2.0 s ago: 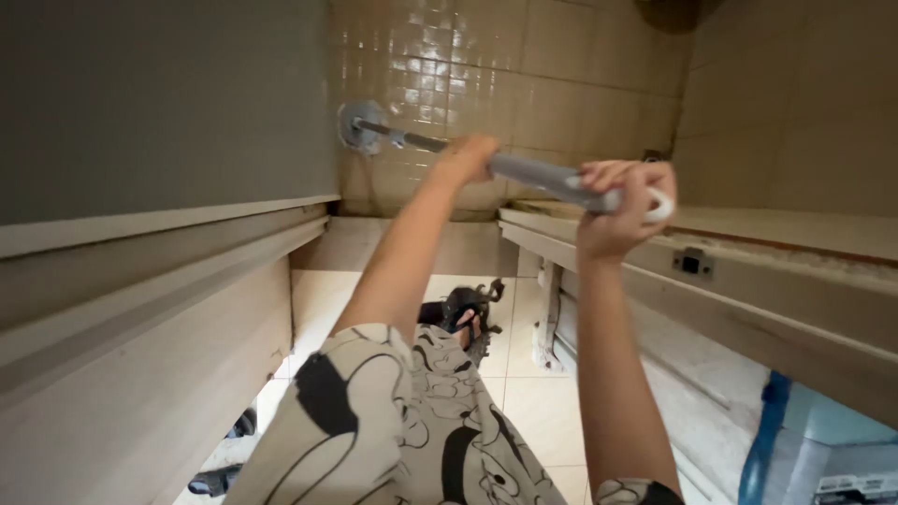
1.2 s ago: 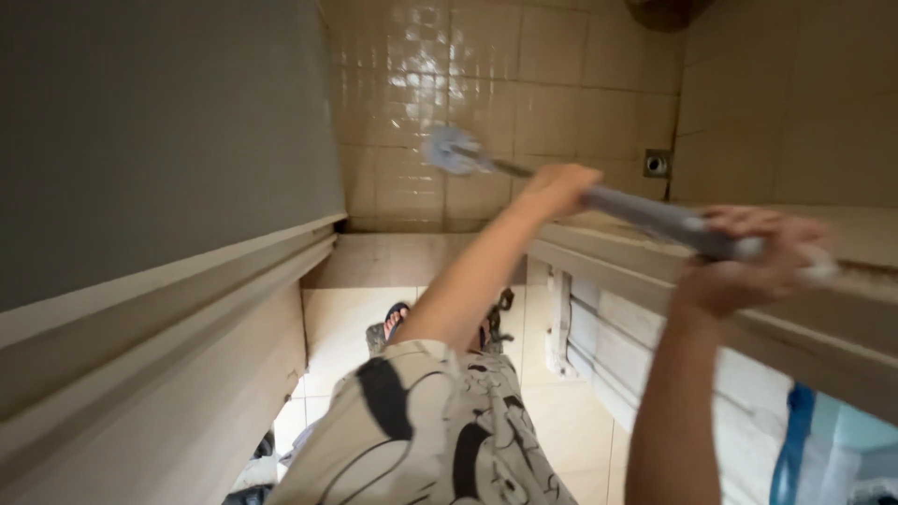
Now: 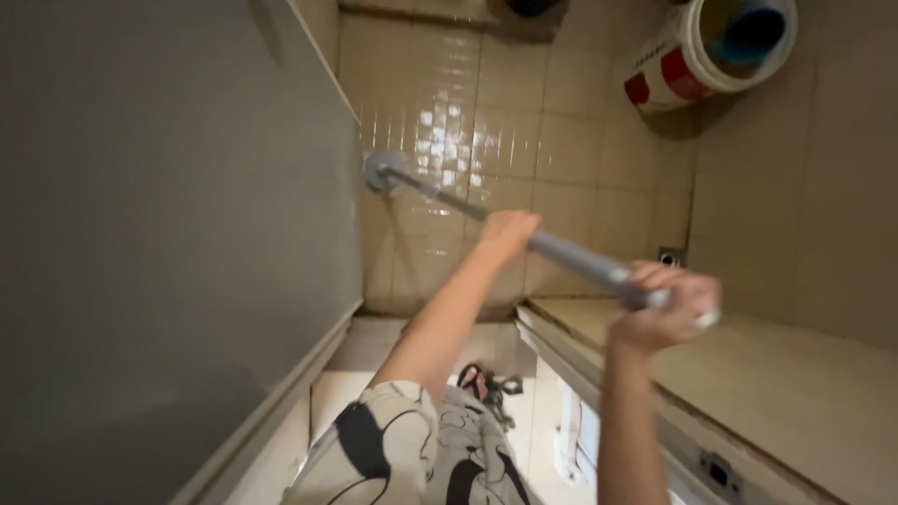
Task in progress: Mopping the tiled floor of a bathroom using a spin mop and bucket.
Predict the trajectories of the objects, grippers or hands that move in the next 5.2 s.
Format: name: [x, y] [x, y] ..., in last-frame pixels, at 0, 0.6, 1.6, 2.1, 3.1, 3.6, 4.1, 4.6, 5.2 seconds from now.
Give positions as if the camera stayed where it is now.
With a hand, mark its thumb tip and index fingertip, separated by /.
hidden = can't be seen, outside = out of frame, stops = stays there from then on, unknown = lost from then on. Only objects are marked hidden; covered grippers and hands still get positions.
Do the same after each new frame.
grey spin mop: [516, 233] [668, 248] [686, 222] [483, 126] [715, 240] [767, 245] [619, 207] [756, 305] [746, 352]
left hand: [529, 240]/[529, 236] [667, 260]/[680, 254] [679, 232]/[697, 228] [486, 141]/[486, 139] [696, 248]/[705, 248] [733, 255]/[747, 249] [585, 224]/[595, 207] [732, 303]/[736, 305] [702, 364]/[712, 348]
right hand: [696, 283]/[676, 290] [880, 332]/[850, 333] [882, 294]/[867, 299] [597, 157]/[591, 166] [795, 315]/[788, 314] outside [768, 266]/[752, 270] [855, 378]/[845, 378] [879, 379]/[880, 388]

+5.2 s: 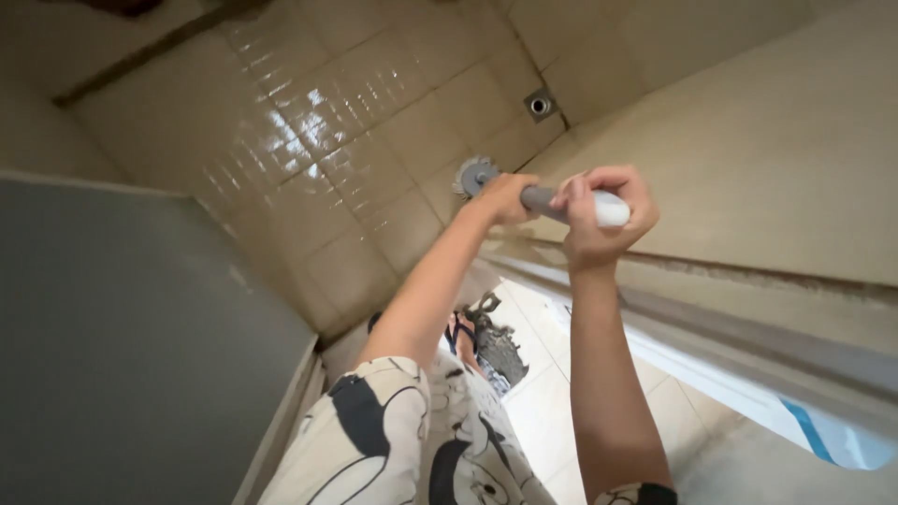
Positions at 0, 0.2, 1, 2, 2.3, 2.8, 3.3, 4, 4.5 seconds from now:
grey spin mop: [530, 198] [483, 239] [506, 414] outside outside outside outside outside outside
left hand: [535, 216]/[536, 195] [499, 244]/[497, 226] [503, 362]/[490, 346] [522, 490]/[503, 476] [476, 493]/[460, 482] [489, 443]/[480, 432] [499, 470]/[485, 456] [548, 433]/[541, 421] [480, 460]/[469, 450]
right hand: [579, 177]/[585, 183] [534, 223]/[544, 228] [593, 486]/[598, 486] outside outside outside outside outside outside

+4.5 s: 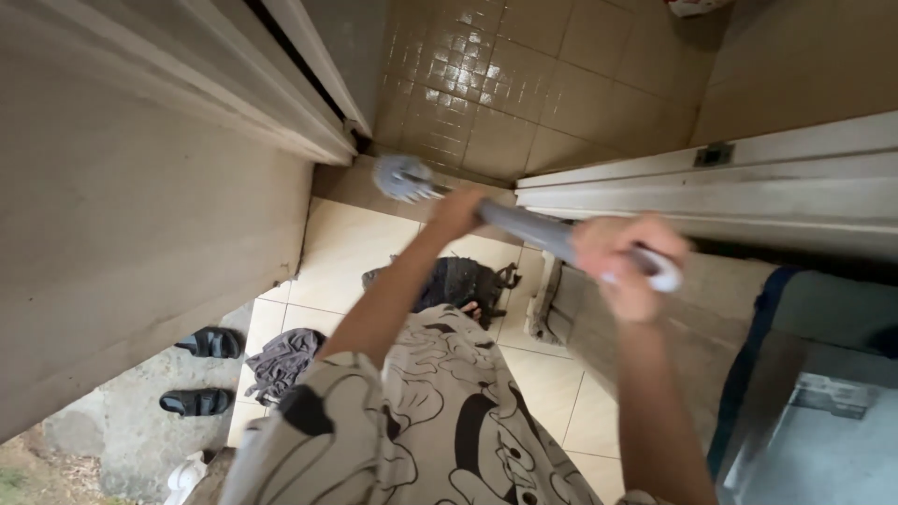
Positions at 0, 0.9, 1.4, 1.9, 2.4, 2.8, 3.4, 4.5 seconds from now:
grey spin mop: [494, 213] [543, 223] [612, 273] [595, 256] [538, 226] [603, 228] [562, 210] [468, 108]
left hand: [486, 222]/[487, 206] [527, 231]/[535, 213] [587, 278]/[592, 264] [562, 261]/[570, 248] [521, 231]/[522, 222] [583, 237]/[589, 227] [545, 222]/[550, 213] [466, 112]/[460, 111]
right hand: [611, 255]/[617, 257] [704, 269]/[706, 264] [792, 324]/[792, 323] [768, 298]/[767, 294] [675, 275]/[678, 268] [771, 276]/[773, 274] [721, 244]/[719, 246] [455, 202]/[457, 188]

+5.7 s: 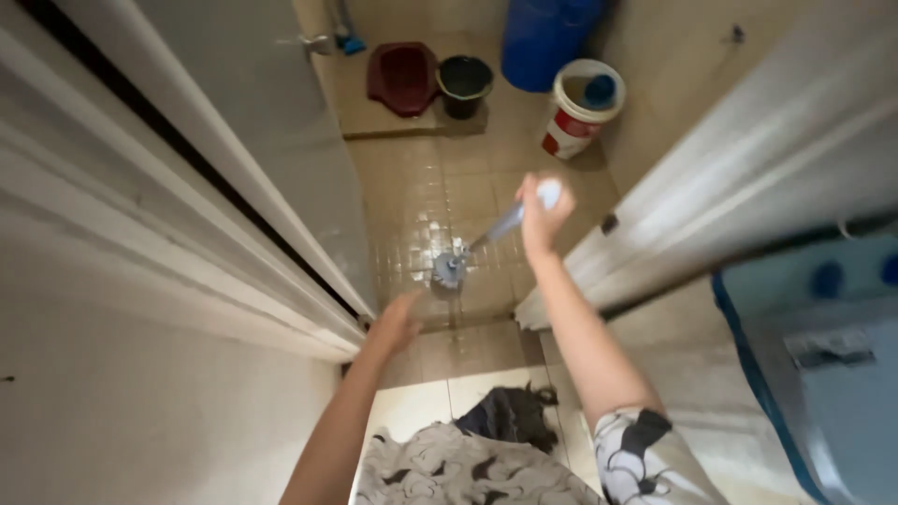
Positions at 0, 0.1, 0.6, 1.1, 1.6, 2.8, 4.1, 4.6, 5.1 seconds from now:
grey spin mop: [491, 233] [515, 235] [765, 373] outside outside outside outside outside outside
left hand: [419, 326]/[420, 289] [437, 316]/[439, 281] [628, 377]/[624, 365] outside outside outside outside outside outside
right hand: [529, 181]/[535, 186] [570, 153]/[583, 157] outside outside outside outside outside outside outside

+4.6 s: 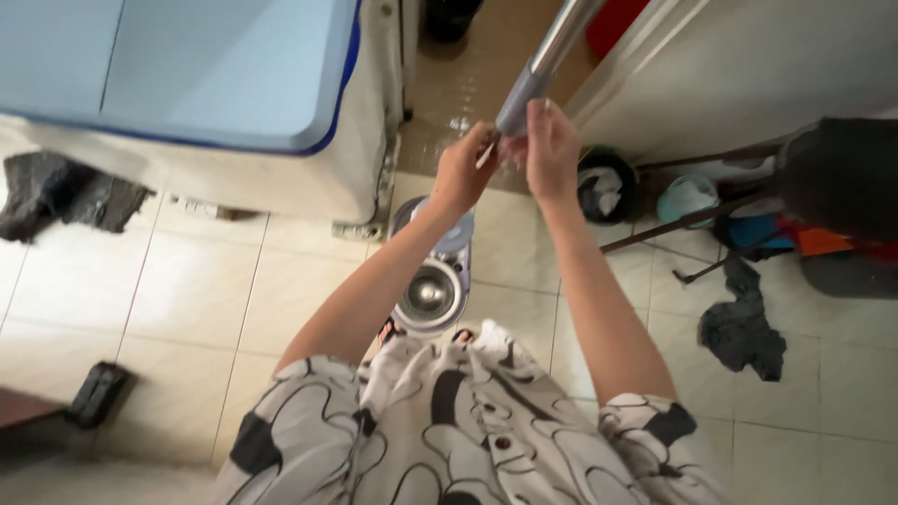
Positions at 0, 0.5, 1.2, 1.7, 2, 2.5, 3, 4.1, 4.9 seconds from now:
grey spin mop: [519, 101] [484, 129] [430, 159] [433, 159] [440, 156] [459, 157] [463, 162] [444, 182] [478, 168]
left hand: [499, 152]/[495, 133] [474, 172]/[464, 157] [408, 228]/[406, 199] [413, 216]/[408, 177] [432, 201]/[421, 154] [481, 161]/[466, 125] [485, 155]/[470, 131] [459, 143]/[448, 137] [503, 166]/[497, 143]
right hand: [536, 101]/[520, 117] [511, 126]/[542, 83] [411, 184]/[413, 169] [419, 184]/[420, 168] [424, 190]/[428, 171] [431, 186]/[429, 164] [440, 179]/[455, 156] [482, 187]/[481, 176] [467, 176]/[473, 165]

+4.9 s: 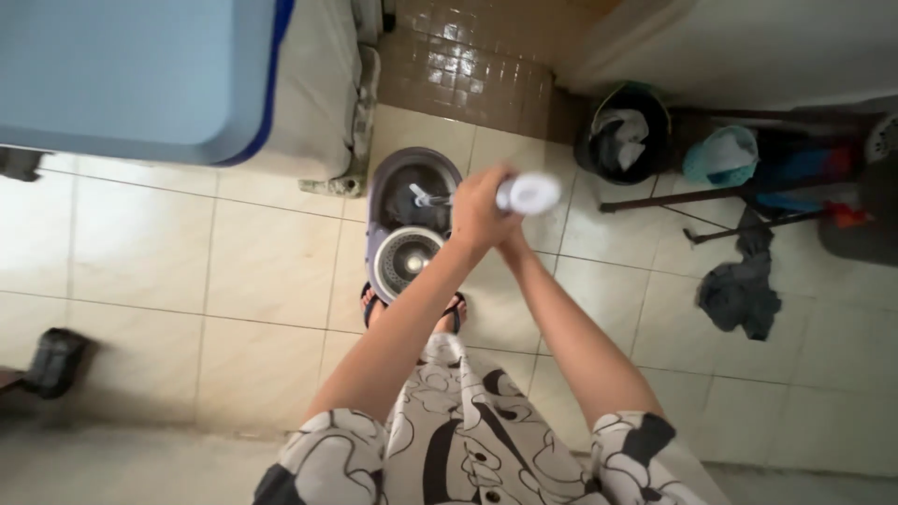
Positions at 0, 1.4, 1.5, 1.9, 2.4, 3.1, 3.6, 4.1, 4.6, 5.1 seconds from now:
grey spin mop: [484, 198] [465, 156] [467, 160] [455, 177] [456, 170] [475, 190] [490, 167] [537, 303] [496, 447] [433, 422]
left hand: [522, 206]/[515, 176] [515, 154]/[490, 124] [513, 159]/[488, 130] [483, 164]/[465, 139] [476, 145]/[462, 124] [514, 194]/[504, 163] [394, 223]/[384, 196] [356, 321]/[354, 313] [347, 404]/[343, 389] [336, 432]/[333, 412]
right hand: [466, 197]/[476, 181] [459, 157]/[448, 144] [466, 158]/[451, 146] [465, 168]/[461, 159] [468, 165]/[465, 171] [430, 201]/[441, 180] [432, 204]/[440, 196] [489, 323]/[494, 312] [463, 470]/[468, 456] [400, 447]/[411, 427]

